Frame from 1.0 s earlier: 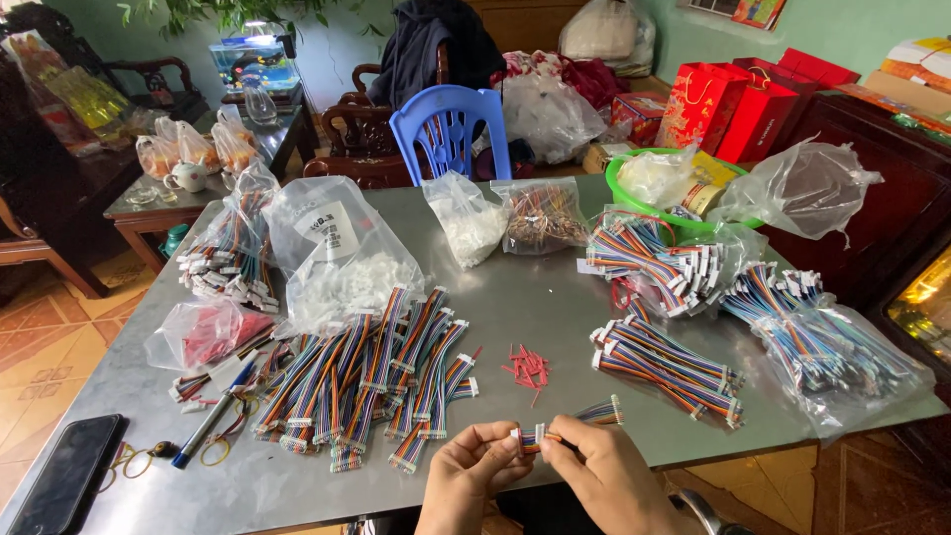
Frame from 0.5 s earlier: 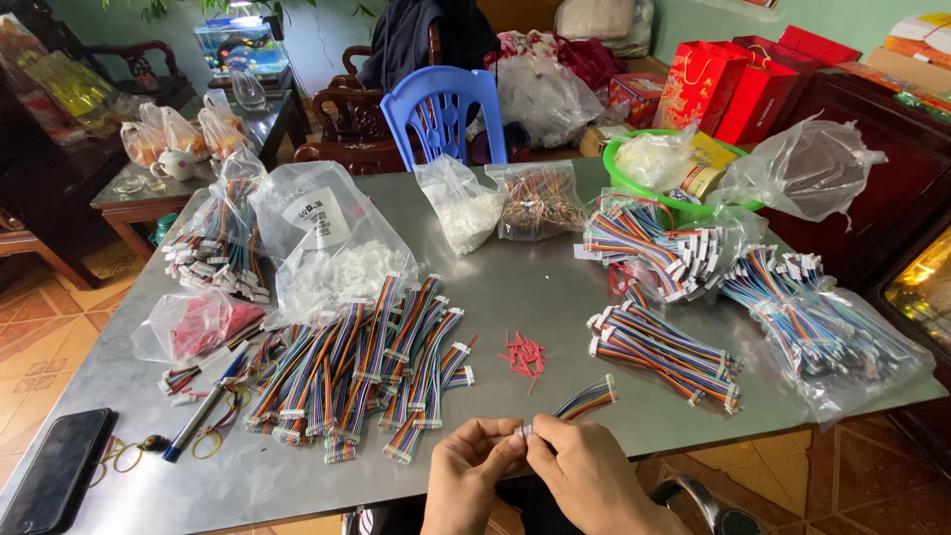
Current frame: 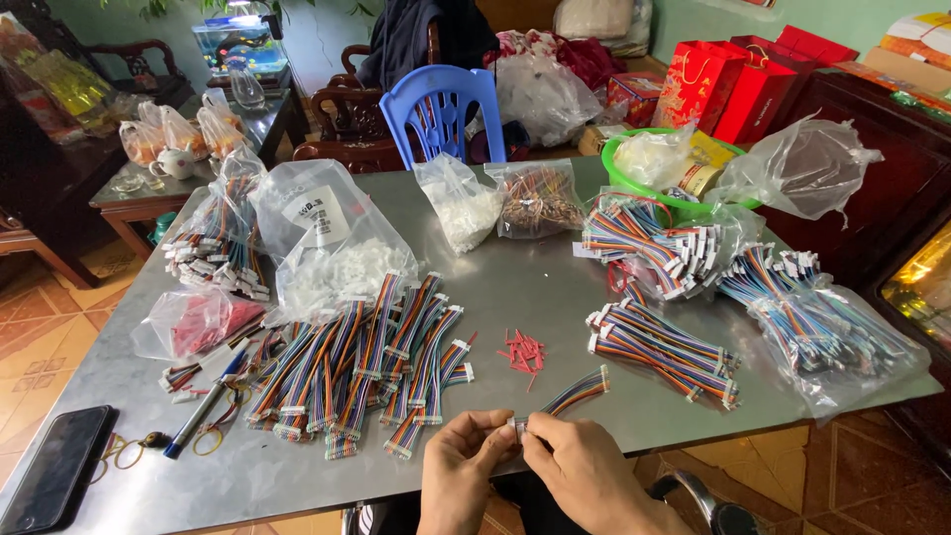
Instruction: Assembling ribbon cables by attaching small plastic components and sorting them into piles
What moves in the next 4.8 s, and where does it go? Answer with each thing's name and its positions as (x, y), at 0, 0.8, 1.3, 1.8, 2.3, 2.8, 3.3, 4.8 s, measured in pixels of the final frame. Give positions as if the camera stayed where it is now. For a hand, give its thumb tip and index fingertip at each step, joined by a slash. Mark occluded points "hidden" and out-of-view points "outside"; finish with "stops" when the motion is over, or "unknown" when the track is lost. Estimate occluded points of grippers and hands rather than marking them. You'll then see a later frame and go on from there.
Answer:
multicolored ribbon cable with white connectors: (562, 401) (676, 361) (675, 423) (663, 377) stops
multicolored ribbon cable with white connectors: hidden hidden (423, 308) (405, 304) (518, 363) (569, 396) (570, 401) (560, 403)
small black tool with white plastic tip: hidden (664, 343) (546, 384) (628, 393) (626, 368) (579, 390) (533, 432) hidden
left hand: (511, 429)/(511, 418) (469, 361)/(452, 332) (442, 335)/(444, 318) (333, 303)/(351, 281) (457, 405)/(454, 389) (502, 424)/(504, 406) (504, 426)/(508, 407) (511, 427)/(510, 423)
right hand: (529, 431)/(548, 451) (645, 360)/(664, 351) (532, 395)/(536, 389) (604, 416)/(608, 411) (593, 379)/(583, 359) (537, 409)/(534, 395) (519, 435)/(503, 411) (524, 430)/(542, 447)

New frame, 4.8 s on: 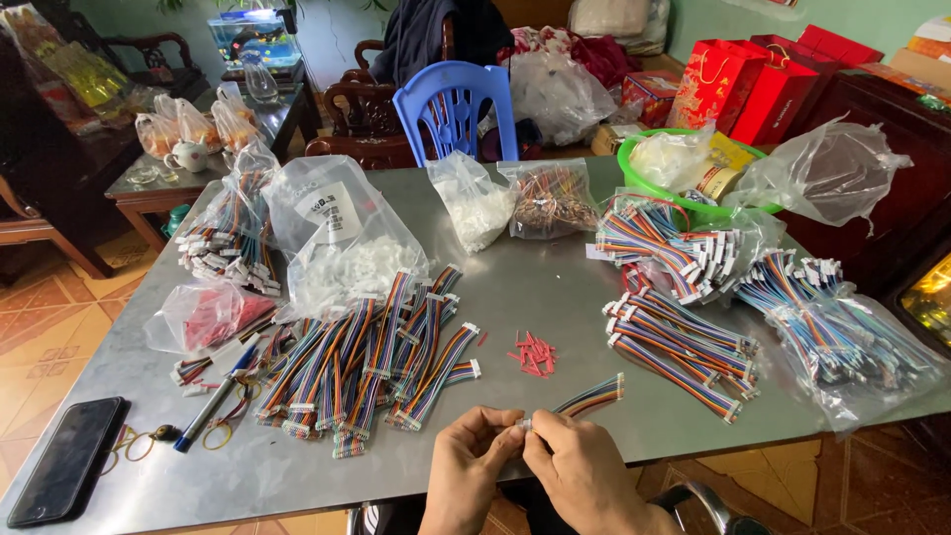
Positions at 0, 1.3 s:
multicolored ribbon cable with white connectors: (572, 406) (686, 348)
left hand: (521, 429)/(521, 424) (456, 340)/(452, 325)
right hand: (535, 432)/(553, 450) (648, 356)/(660, 342)

